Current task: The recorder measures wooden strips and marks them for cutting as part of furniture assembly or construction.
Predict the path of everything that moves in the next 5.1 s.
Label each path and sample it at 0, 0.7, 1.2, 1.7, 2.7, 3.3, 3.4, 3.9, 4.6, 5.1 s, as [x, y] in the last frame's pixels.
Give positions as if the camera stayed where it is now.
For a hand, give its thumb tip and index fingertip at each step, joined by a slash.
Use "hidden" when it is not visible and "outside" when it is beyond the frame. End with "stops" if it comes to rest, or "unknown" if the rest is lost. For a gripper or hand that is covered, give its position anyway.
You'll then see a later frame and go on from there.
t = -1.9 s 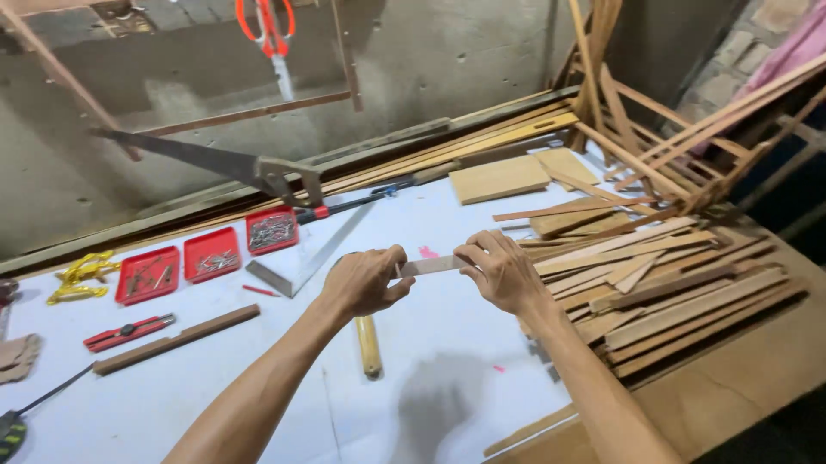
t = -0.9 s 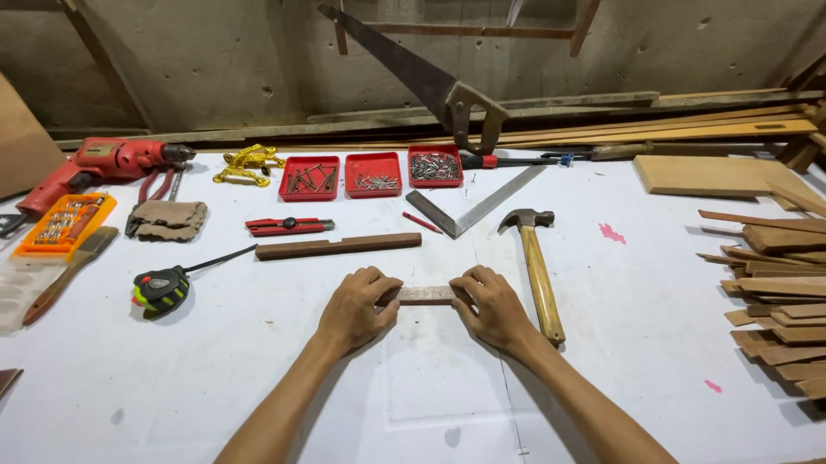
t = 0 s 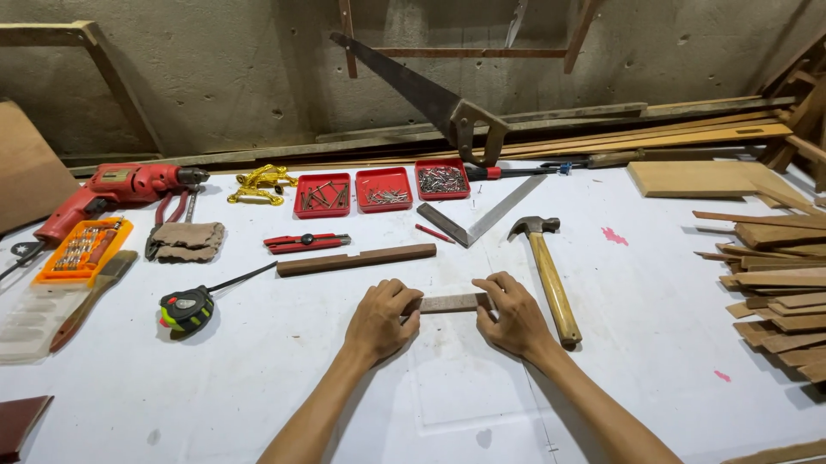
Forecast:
thin light wooden strip: [450, 303] [436, 311] [417, 302] [423, 286] [438, 302] stops
left hand: [414, 314]/[416, 301] [400, 319]/[397, 316] [384, 321]/[384, 307] [412, 320]/[411, 313] [405, 317]/[412, 306] [406, 326]/[411, 304] [406, 333]/[406, 303] [268, 364]/[265, 331] [188, 334]/[139, 293] [189, 340]/[157, 302]
right hand: [483, 311]/[477, 285] [476, 315]/[476, 305] [458, 306]/[450, 291] [446, 300]/[461, 252] [471, 310]/[464, 301] [472, 314]/[461, 298] [461, 316]/[451, 292] [330, 326]/[310, 303] [216, 328]/[178, 285] [204, 334]/[179, 288]

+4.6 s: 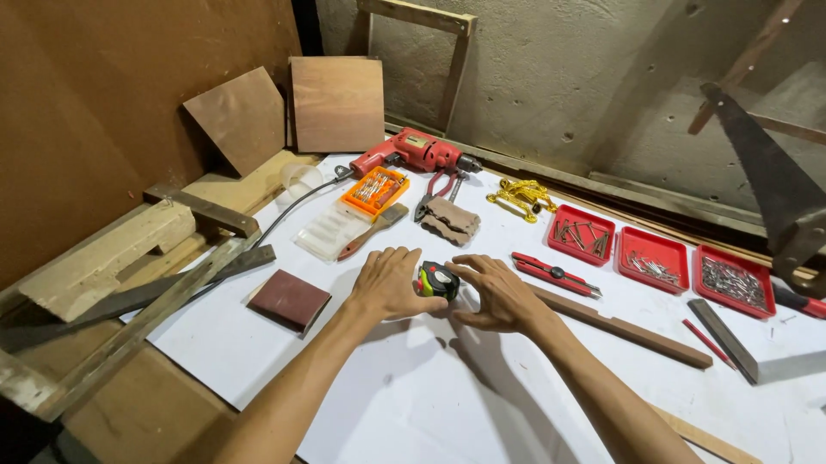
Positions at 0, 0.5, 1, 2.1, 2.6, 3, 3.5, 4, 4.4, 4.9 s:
black and green tape measure: [438, 281] [435, 287] [467, 275] [744, 374] [665, 378] [612, 358] [616, 369] [621, 373] [616, 373] [592, 354]
left hand: [441, 310]/[415, 255] [436, 315]/[421, 268] [463, 274]/[460, 244] [784, 388]/[759, 371] [693, 403]/[687, 377] [634, 379]/[620, 372] [639, 387]/[620, 379] [640, 391]/[621, 383] [635, 393]/[609, 364] [610, 355]/[579, 349]
right hand: [459, 317]/[447, 264] [444, 314]/[441, 265] [463, 315]/[474, 245] [778, 370]/[756, 345] [722, 392]/[716, 397] [759, 422]/[762, 432] [749, 430]/[754, 435] [757, 438]/[752, 439] [753, 438]/[746, 437] [748, 434]/[743, 434]

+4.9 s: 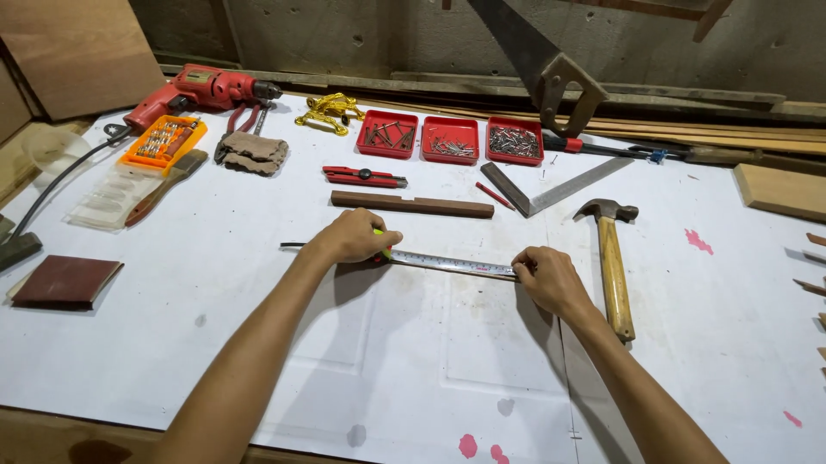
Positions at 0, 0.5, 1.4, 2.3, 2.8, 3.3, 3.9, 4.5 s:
red pencil: [494, 196] [494, 196] [494, 196] [494, 196] [499, 197] [504, 198] [492, 228] [503, 253]
left hand: [398, 241]/[381, 245] [398, 250]/[383, 252] [402, 259]/[390, 259] [463, 220]/[453, 206] [479, 183]/[479, 191] [484, 194]/[485, 182] [453, 250]/[453, 235] [461, 261]/[461, 258]
right hand: [517, 267]/[517, 268] [518, 267]/[518, 270] [513, 273]/[516, 265] [516, 219]/[518, 207] [506, 209]/[513, 205] [520, 206]/[523, 205] [493, 244]/[495, 241] [490, 258]/[495, 255]

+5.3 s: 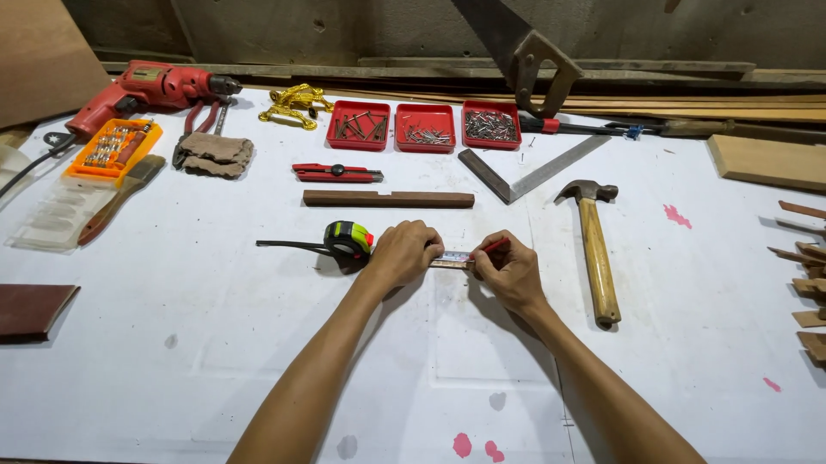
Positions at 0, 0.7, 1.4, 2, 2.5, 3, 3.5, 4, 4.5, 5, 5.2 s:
black and green tape measure: [347, 241] [347, 241] [347, 241] [347, 241] [347, 241] [347, 241] [347, 241] [356, 235] [352, 240] [393, 237] [404, 236]
red pencil: [490, 249] [486, 254] [487, 253] [486, 254] [486, 255] [498, 243] [486, 244] [487, 243] [487, 242] [463, 229] [467, 229]
left hand: [441, 251]/[436, 255] [444, 252]/[438, 257] [443, 253]/[437, 256] [445, 252]/[438, 256] [445, 252]/[439, 256] [446, 250]/[439, 253] [420, 260]/[400, 243] [372, 254]/[361, 236] [381, 245]/[371, 239] [412, 235]/[397, 235] [423, 231]/[404, 235]
right hand: [478, 253]/[478, 252] [472, 257]/[475, 258] [472, 255]/[475, 257] [472, 259]/[475, 261] [472, 258]/[475, 260] [487, 251]/[477, 238] [468, 255]/[473, 255] [468, 253]/[472, 257] [471, 248]/[476, 252] [447, 240]/[448, 240] [457, 240]/[451, 232]

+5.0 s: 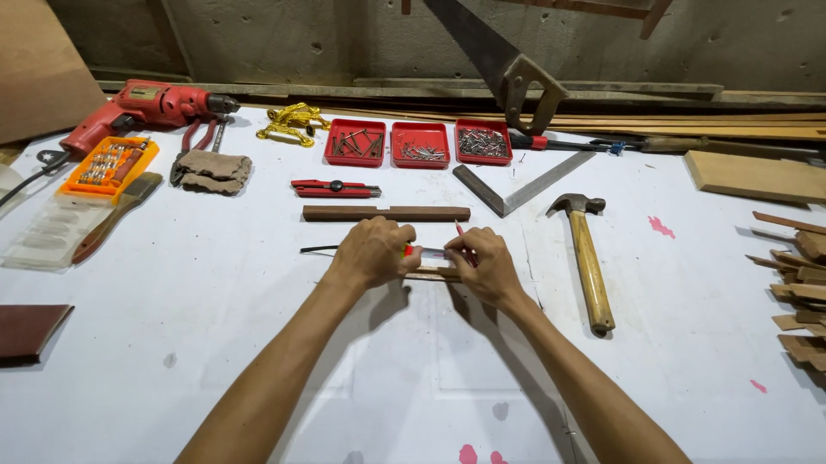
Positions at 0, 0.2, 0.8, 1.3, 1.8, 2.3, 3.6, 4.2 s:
black and green tape measure: [398, 251] [407, 250] [413, 241] [388, 250] stops
left hand: [415, 249]/[399, 249] [425, 245]/[406, 249] [426, 264]/[428, 239] [509, 297]/[512, 275] [746, 403]/[741, 380] outside outside outside
right hand: [449, 253]/[450, 253] [459, 254]/[452, 246] [480, 259]/[468, 244] [623, 307]/[614, 279] outside outside outside outside

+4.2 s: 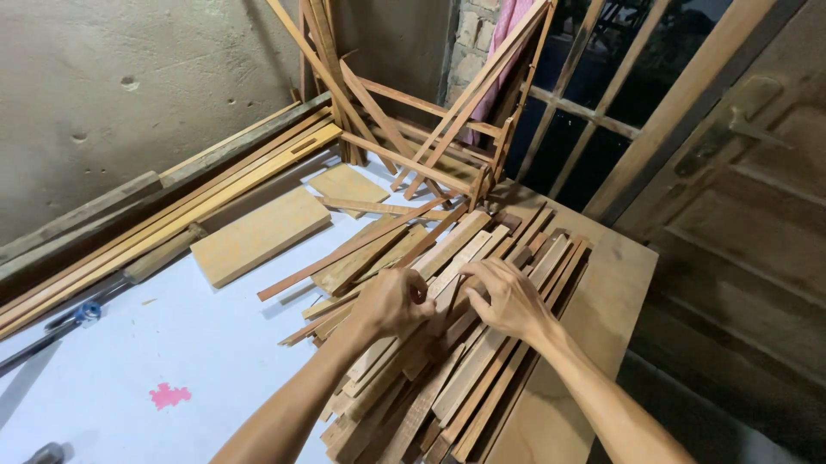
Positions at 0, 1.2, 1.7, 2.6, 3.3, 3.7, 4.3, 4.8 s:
thin light wooden strip: [448, 275] outside outside outside outside outside outside hidden
left hand: [427, 304]/[413, 306] outside outside outside outside outside outside [421, 393]/[426, 365]
right hand: [470, 291]/[464, 273] outside outside outside outside outside outside/[510, 461] [503, 407]/[498, 357]

